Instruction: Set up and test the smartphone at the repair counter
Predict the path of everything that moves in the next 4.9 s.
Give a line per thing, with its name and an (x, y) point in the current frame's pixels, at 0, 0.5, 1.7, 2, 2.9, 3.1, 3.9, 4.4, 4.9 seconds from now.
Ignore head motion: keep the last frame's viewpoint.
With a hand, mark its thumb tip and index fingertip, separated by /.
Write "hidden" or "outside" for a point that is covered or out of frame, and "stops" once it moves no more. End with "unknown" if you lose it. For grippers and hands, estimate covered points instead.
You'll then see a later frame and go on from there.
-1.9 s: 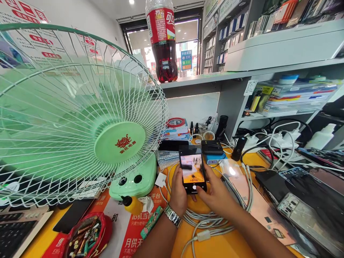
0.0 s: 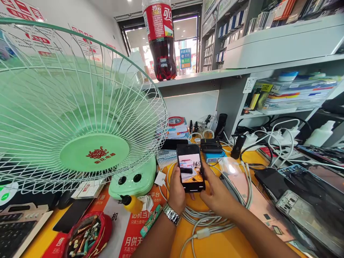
black smartphone: (191, 168) (191, 168) (190, 168) (190, 168) (192, 169) (192, 170) (193, 169) (193, 170) (201, 173)
left hand: (179, 166)/(187, 162) (179, 166)/(187, 163) (179, 167)/(187, 164) (179, 166)/(188, 166) (181, 168)/(188, 162) (182, 168)/(191, 164) (181, 168)/(190, 162) (182, 168)/(190, 164) (188, 171)/(195, 166)
right hand: (203, 190)/(196, 158) (203, 189)/(196, 158) (202, 187)/(196, 157) (202, 189)/(195, 158) (198, 179)/(196, 164) (198, 179)/(196, 166) (198, 178)/(196, 164) (199, 178)/(196, 165) (206, 167)/(203, 168)

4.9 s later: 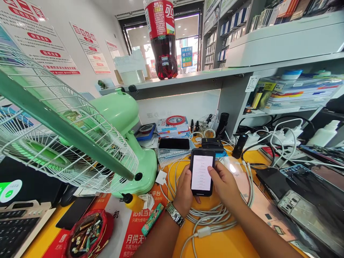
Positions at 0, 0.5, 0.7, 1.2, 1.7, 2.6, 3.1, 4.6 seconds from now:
black smartphone: (202, 172) (202, 173) (201, 173) (197, 170) (197, 169) (193, 171) (193, 171) (181, 166)
white charging cable: hidden hidden hidden hidden hidden hidden (252, 152) (213, 200)
left hand: (189, 170)/(196, 165) (191, 170)/(198, 165) (189, 169)/(198, 164) (184, 167)/(195, 162) (185, 167)/(194, 162) (180, 164)/(198, 159) (181, 164)/(197, 159) (170, 161)/(189, 155)
right hand: (208, 166)/(204, 167) (210, 164)/(207, 169) (209, 166)/(204, 166) (202, 171)/(198, 164) (203, 173)/(197, 162) unknown

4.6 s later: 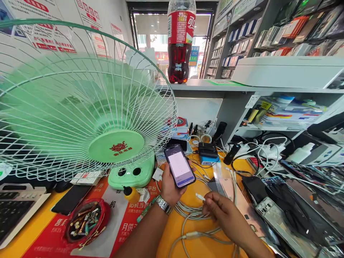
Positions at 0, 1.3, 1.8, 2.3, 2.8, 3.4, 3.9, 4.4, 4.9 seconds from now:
black smartphone: (179, 166) (184, 169) (187, 171) (190, 170) (190, 171) (186, 167) (190, 167) (191, 169) (191, 171)
white charging cable: (203, 199) (190, 195) (192, 198) (199, 195) (202, 196) (218, 167) (220, 179) stops
left hand: (170, 161)/(187, 157) (172, 162)/(196, 165) (176, 163)/(200, 169) (191, 183)/(194, 161) (183, 172)/(198, 165) (190, 179)/(187, 163) (190, 180)/(189, 162) stops
right hand: (204, 196)/(203, 208) (189, 196)/(186, 201) (188, 197)/(187, 200) (195, 195)/(194, 195) (198, 195)/(198, 192) (218, 170)/(223, 160) (202, 171)/(197, 163) (201, 170)/(196, 163) (199, 172)/(194, 165)

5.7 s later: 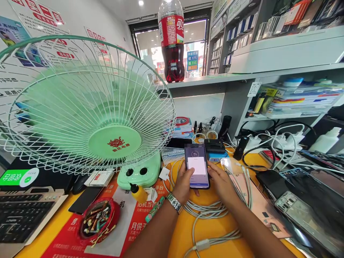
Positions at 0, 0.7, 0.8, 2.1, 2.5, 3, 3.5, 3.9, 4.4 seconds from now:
right hand: (206, 166)/(200, 160) (206, 167)/(200, 160) (206, 167)/(200, 160) (206, 166)/(200, 160) (206, 166)/(199, 160) (206, 167)/(199, 161) (203, 169)/(199, 160) (204, 170)/(199, 160) (196, 139)/(197, 144)

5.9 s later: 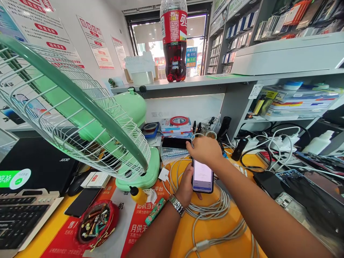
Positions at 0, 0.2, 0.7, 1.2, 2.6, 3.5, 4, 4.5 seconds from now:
black smartphone: (203, 174) (203, 174) (201, 169) (201, 170) (198, 167) stops
left hand: (193, 167)/(202, 164) (193, 167)/(201, 164) (190, 165)/(199, 162) (190, 165)/(199, 163) (187, 163)/(197, 161) (193, 170)/(195, 161) (195, 174)/(195, 161) (193, 170)/(195, 161)
right hand: (188, 142)/(195, 149) (187, 142)/(195, 149) (197, 139)/(199, 147) (196, 143)/(198, 153) (207, 171)/(199, 161) (207, 169)/(199, 162) stops

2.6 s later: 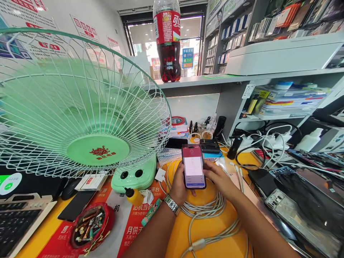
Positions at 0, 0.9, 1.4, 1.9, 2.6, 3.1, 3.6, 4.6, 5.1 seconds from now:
left hand: (183, 163)/(193, 160) (188, 169)/(191, 160) (191, 173)/(191, 160) (189, 170)/(190, 160) (186, 167)/(191, 159) (184, 163)/(197, 162) (182, 162)/(203, 166) (182, 160)/(186, 162) (184, 161)/(186, 165)
right hand: (202, 170)/(194, 160) (202, 168)/(195, 162) (203, 168)/(194, 163) (204, 169)/(194, 164) (201, 167)/(195, 165) (203, 165)/(196, 167) (202, 167)/(196, 172) (205, 165)/(200, 167) (205, 164)/(202, 168)

